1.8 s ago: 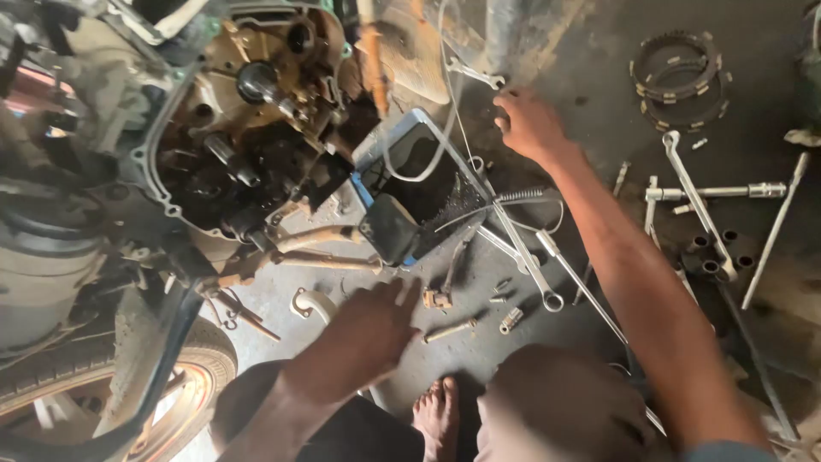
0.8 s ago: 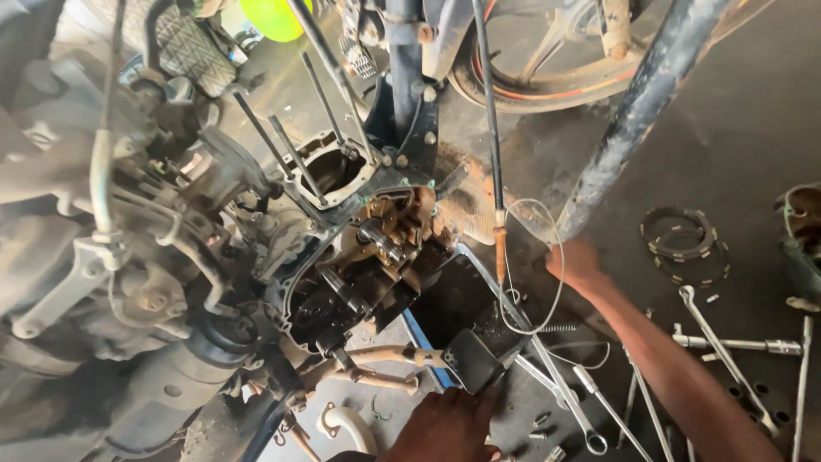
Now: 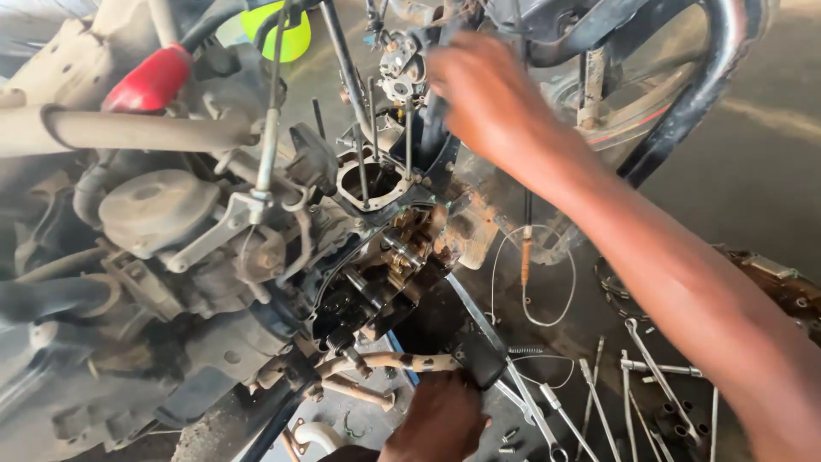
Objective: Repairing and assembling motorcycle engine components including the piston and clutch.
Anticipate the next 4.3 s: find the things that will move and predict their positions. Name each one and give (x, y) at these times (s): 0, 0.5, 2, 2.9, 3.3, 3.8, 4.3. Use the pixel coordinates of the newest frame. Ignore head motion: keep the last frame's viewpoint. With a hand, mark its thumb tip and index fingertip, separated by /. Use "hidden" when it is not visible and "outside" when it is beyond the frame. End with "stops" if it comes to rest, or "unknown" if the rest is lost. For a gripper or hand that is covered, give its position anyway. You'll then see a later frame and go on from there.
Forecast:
left hand: (488, 427)/(467, 409) (484, 429)/(467, 414) (493, 424)/(476, 399) (503, 423)/(485, 408) (503, 426)/(488, 396) (507, 431)/(493, 406) (508, 430)/(488, 417)
right hand: (456, 94)/(443, 86) (393, 83)/(395, 80) (375, 39)/(378, 54) (397, 146)/(384, 153) (394, 151)/(395, 153) (397, 156)/(405, 154) (393, 156)/(399, 161)

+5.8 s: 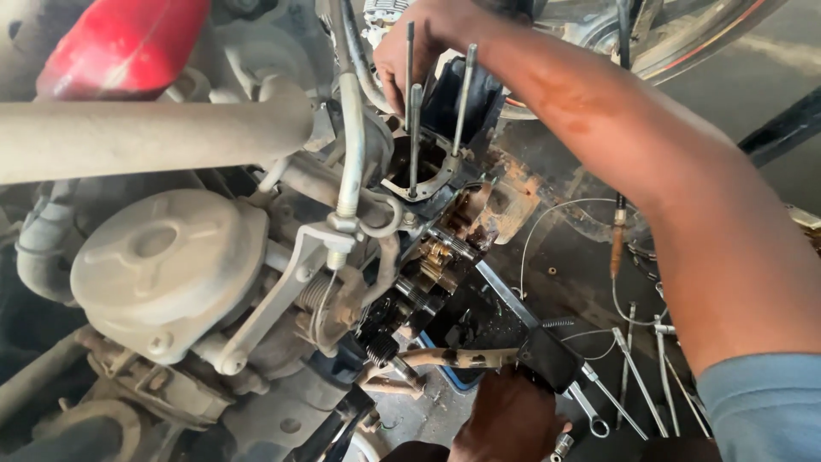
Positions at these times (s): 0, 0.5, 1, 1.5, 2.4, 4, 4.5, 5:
T-handle socket wrench with blue grip: (652, 404) (652, 404) (652, 404) (652, 404) (652, 404) (652, 404) (576, 370) (683, 359)
left hand: (564, 422)/(540, 398) (562, 419)/(532, 399) (566, 414)/(535, 399) (560, 434)/(529, 411) (421, 71)/(435, 66) unknown
right hand: (410, 109)/(401, 118) (414, 104)/(404, 114) (439, 77)/(424, 83) (442, 79)/(427, 88) (440, 54)/(426, 48) (734, 299)/(724, 299) (608, 423)/(614, 411) (767, 401)/(737, 392)

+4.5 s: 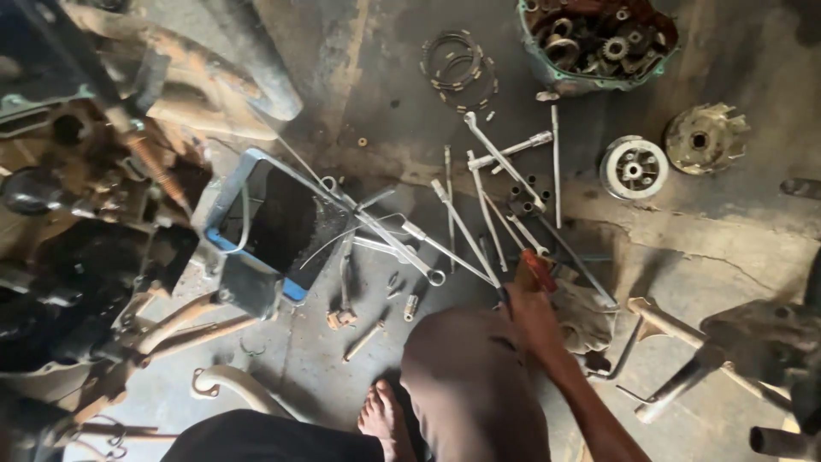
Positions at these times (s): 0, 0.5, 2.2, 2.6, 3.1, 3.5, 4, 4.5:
T-handle socket wrench with blue grip: (480, 255) (516, 265) (113, 214) (149, 191) (85, 196) (156, 160) (155, 160) (98, 200)
right hand: (501, 308)/(508, 293) (587, 293)/(567, 283) (261, 209)/(242, 210) (292, 215)/(268, 187) (271, 186)/(277, 106) (366, 179)/(362, 151) (359, 178)/(309, 162) (326, 199)/(305, 163)

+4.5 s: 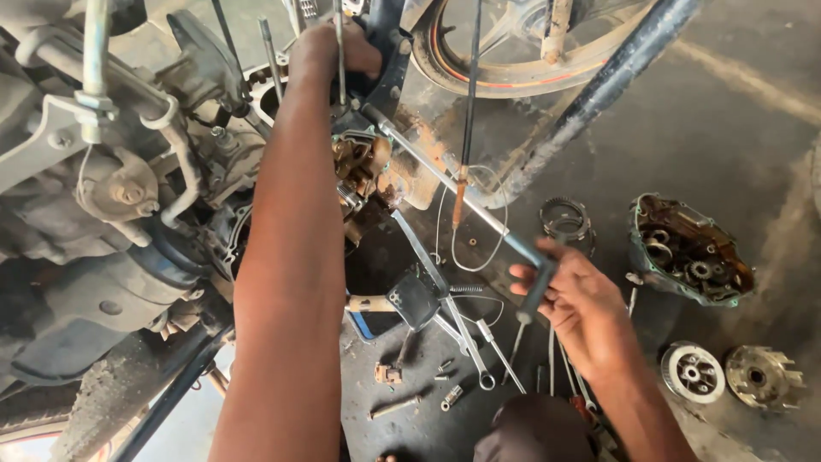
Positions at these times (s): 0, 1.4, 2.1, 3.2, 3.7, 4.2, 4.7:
T-handle socket wrench with blue grip: (471, 205) (471, 180) (483, 181) (476, 195) (489, 192) (489, 187) (477, 201)
left hand: (369, 75)/(355, 47) (374, 78)/(363, 59) (374, 85)/(356, 55) (379, 75)/(362, 58) (380, 83)/(370, 67) (379, 84)/(364, 63) (371, 78)/(357, 54)
right hand: (567, 265)/(543, 239) (561, 245)/(559, 226) (550, 232)/(575, 201) (542, 257)/(536, 235) (558, 252)/(564, 222) (542, 257)/(565, 212) (545, 268)/(549, 239)

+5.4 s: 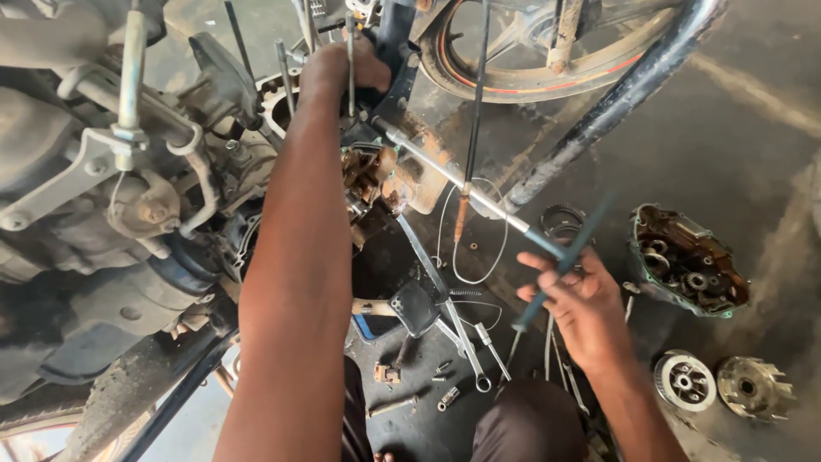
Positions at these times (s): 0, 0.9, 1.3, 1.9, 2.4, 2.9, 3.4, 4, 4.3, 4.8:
T-handle socket wrench with blue grip: (485, 199) (476, 214) (484, 204) (478, 213) (476, 210) (490, 201) (479, 203) (488, 198) (489, 202) (490, 205)
left hand: (379, 89)/(368, 62) (379, 92)/(357, 53) (377, 92)/(364, 64) (378, 89)/(362, 57) (372, 87)/(363, 62) (363, 71)/(358, 54) (349, 40)/(350, 48) (348, 32)/(341, 32) (346, 46)/(346, 47) (348, 35)/(345, 37)
right hand: (551, 278)/(554, 249) (540, 286)/(529, 270) (535, 255)/(571, 226) (546, 282)/(577, 238) (538, 278)/(517, 253) (543, 263)/(546, 242) (534, 255)/(531, 240) (544, 256)/(540, 237) stops

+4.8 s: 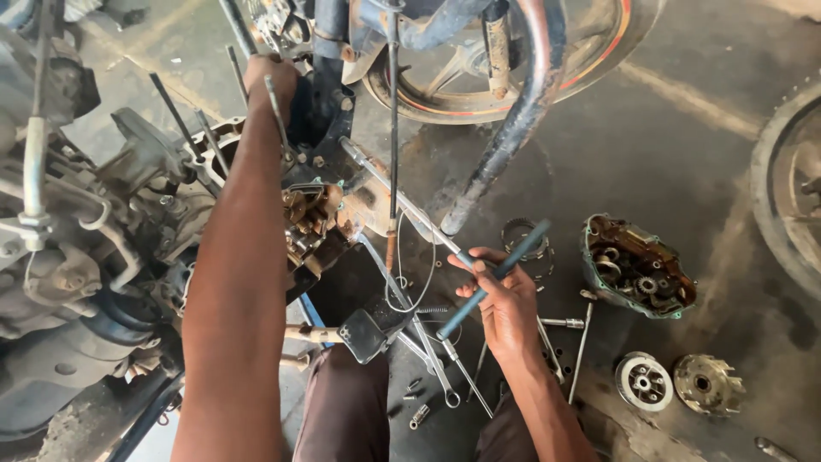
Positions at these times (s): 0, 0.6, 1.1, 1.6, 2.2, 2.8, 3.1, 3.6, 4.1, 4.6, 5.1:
left hand: (291, 63)/(290, 64) (288, 67)/(282, 70) (291, 66)/(284, 66) (290, 57)/(298, 74) (293, 71)/(292, 75) (292, 67)/(289, 65) (290, 72)/(291, 77) (292, 42)/(283, 66) (292, 57)/(294, 66) (271, 70)/(280, 69) (291, 48)/(295, 61)
right hand: (478, 270)/(475, 252) (479, 267)/(475, 252) (484, 261)/(481, 239) (498, 247)/(500, 230) (498, 248)/(499, 238) (496, 247)/(496, 242) (497, 247)/(496, 242) (494, 245)/(491, 240) stops

